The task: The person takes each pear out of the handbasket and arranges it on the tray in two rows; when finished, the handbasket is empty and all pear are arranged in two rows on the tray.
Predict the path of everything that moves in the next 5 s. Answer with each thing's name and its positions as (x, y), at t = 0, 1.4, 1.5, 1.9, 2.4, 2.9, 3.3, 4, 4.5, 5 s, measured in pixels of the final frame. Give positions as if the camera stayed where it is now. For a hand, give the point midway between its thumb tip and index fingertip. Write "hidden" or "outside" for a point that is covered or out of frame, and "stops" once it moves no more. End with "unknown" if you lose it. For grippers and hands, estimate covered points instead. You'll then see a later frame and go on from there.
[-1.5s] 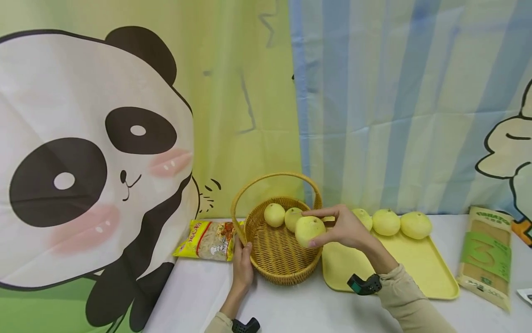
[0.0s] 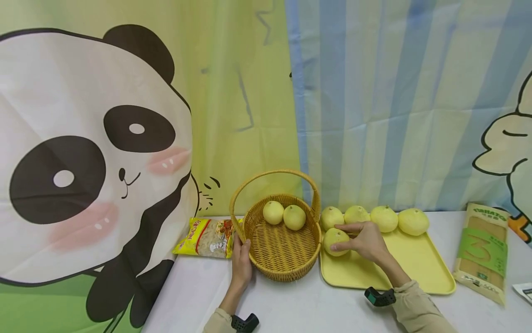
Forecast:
right hand: (332, 238) (313, 218) (307, 218) (287, 217) (280, 214) (279, 215) (284, 213) (285, 217) (283, 221) (279, 225)

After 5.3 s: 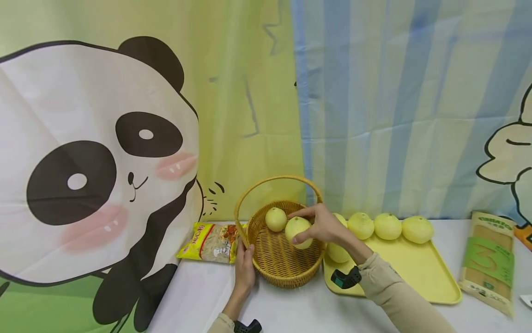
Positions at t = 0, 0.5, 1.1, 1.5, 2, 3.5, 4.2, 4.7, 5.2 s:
pale yellow pear: (299, 232) (335, 229) (365, 235) (367, 241) (368, 247) stops
right hand: (288, 231) (326, 226) (357, 230) (357, 237) (358, 244) (327, 228) (270, 220) stops

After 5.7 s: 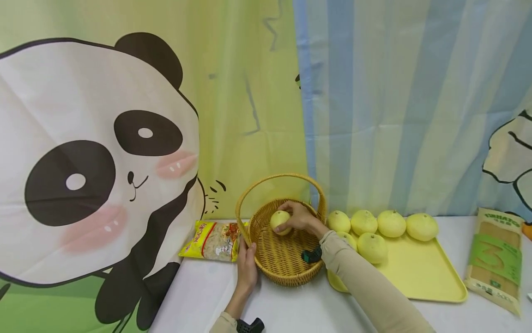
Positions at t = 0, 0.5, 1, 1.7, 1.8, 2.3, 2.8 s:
pale yellow pear: (281, 222) (281, 224) (294, 228) (362, 233) (375, 233) (408, 240) (402, 246)
right hand: (275, 221) (273, 224) (285, 227) (359, 229) (371, 228) (406, 234) (399, 243)

